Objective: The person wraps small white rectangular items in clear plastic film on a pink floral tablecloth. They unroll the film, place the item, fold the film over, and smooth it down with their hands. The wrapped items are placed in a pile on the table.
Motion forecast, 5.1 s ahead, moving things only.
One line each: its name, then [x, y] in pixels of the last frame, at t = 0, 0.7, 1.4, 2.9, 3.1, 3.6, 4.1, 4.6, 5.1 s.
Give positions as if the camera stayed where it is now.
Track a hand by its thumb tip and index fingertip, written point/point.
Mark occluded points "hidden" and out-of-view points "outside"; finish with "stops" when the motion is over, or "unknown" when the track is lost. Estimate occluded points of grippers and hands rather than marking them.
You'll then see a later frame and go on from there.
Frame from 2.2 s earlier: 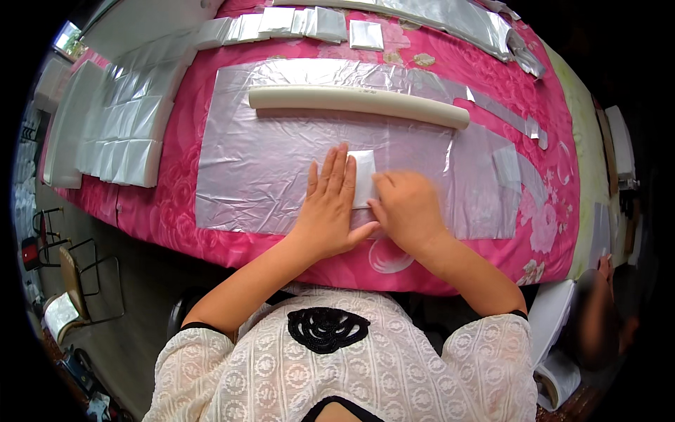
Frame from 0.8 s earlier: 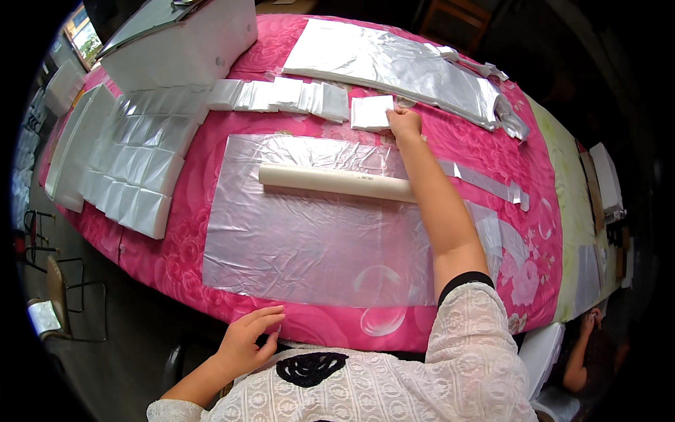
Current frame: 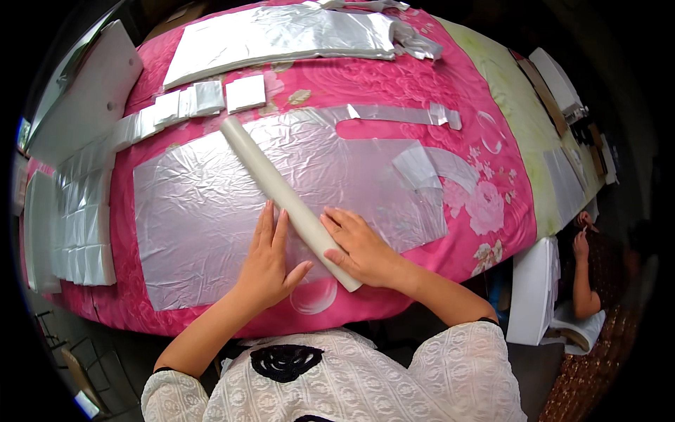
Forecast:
white plastic pipe: [290, 206] [341, 215] [295, 236] [295, 236] [295, 236] [295, 236] [295, 236] [295, 236] [330, 225]
clear plastic bag with handles: [285, 200] [285, 200] [284, 201] [299, 207] [298, 208] [295, 209] [297, 209] [297, 203] [287, 199]
left hand: [304, 263]/[287, 214] [376, 289]/[365, 240] [237, 248]/[205, 209] [216, 256]/[191, 215] unknown
right hand: [329, 249]/[325, 217] [463, 167]/[467, 153] [463, 166]/[467, 158] [480, 166]/[493, 156] [432, 137]/[438, 121] [393, 134]/[399, 112] [439, 137]/[446, 120] [481, 179]/[485, 165] [482, 175]/[487, 172]

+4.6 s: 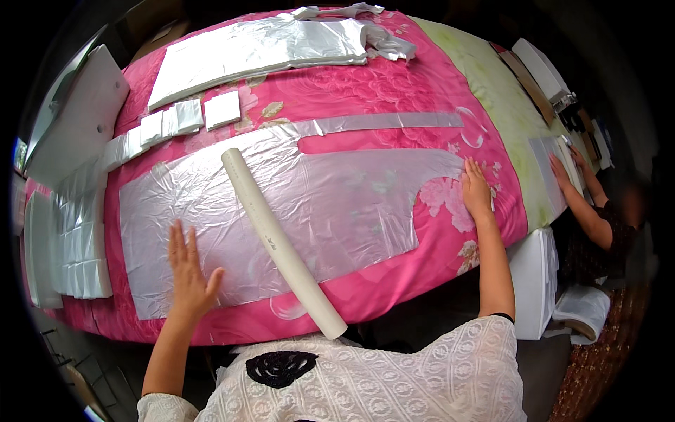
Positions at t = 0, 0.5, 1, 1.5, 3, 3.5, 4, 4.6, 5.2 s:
white plastic pipe: [274, 244] [306, 232] [300, 234] [300, 234] [298, 237] [302, 236] [294, 233] [295, 225] [295, 225]
clear plastic bag with handles: [283, 213] [270, 212] [257, 223] [256, 225] [234, 224] [221, 226] [220, 223] [229, 219] [211, 219]
left hand: [217, 269]/[188, 228] [323, 261]/[312, 210] [324, 249]/[327, 231] [308, 247]/[314, 248] [171, 256]/[177, 259] [196, 238]/[192, 211] [293, 245]/[281, 208] [295, 245]/[284, 208] [298, 240]/[286, 208]
right hand: [462, 174]/[467, 159] [463, 170]/[468, 167] [341, 247]/[346, 238] [340, 234]/[349, 190] [316, 320]/[340, 307] [325, 315]/[349, 307] [306, 260]/[328, 253] [399, 87]/[380, 85] [136, 264]/[143, 228]

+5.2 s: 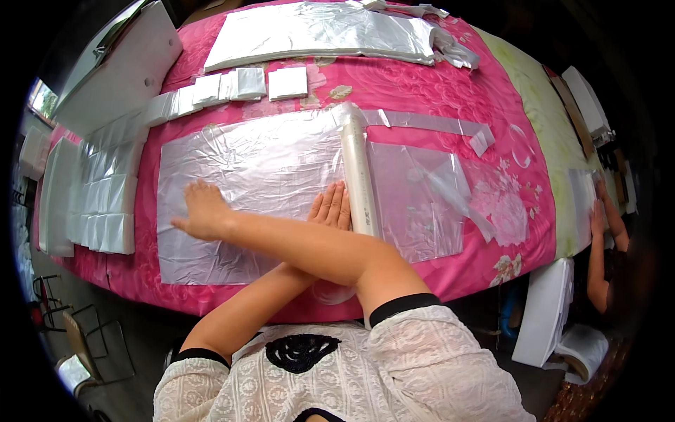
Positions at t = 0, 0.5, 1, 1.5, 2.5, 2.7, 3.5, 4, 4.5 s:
white plastic pipe: [362, 206] [366, 220] [261, 228] [183, 225] [222, 217] [237, 242] [260, 273] [275, 316] [285, 245]
clear plastic bag with handles: [264, 190] [258, 198] [231, 202] [188, 201] [224, 180] [242, 200] [271, 247] [336, 184] [303, 197]
left hand: [349, 227]/[344, 192] [359, 232]/[353, 191] [203, 233]/[197, 203] [209, 310]/[182, 288] [218, 282]/[234, 266] [239, 293]/[248, 288] [249, 338]/[246, 323] [231, 355]/[237, 334] [293, 310]/[301, 271]
right hand: [171, 222]/[185, 187] [371, 232]/[364, 196] [239, 330]/[216, 284] [174, 252]/[167, 229] [196, 224]/[212, 204] [218, 212]/[229, 202] [298, 163]/[304, 169] [373, 109]/[372, 112] [308, 130]/[311, 131]

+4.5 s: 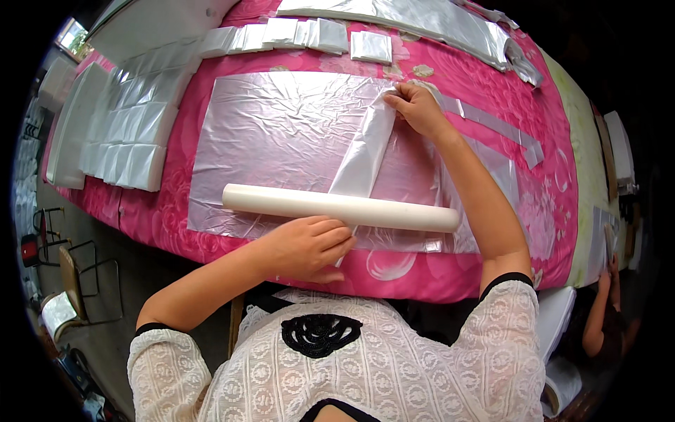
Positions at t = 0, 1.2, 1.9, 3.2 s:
white plastic pipe: [342, 209] [375, 202] [361, 106] [361, 106]
clear plastic bag with handles: [361, 164] [354, 175] [355, 192] [356, 166]
left hand: [334, 280]/[355, 240] [354, 300]/[369, 250] [336, 296]/[354, 273] [359, 241]/[352, 189]
right hand: [383, 98]/[384, 100] [400, 216]/[391, 187] [375, 170]/[357, 151] [366, 195]/[373, 191]

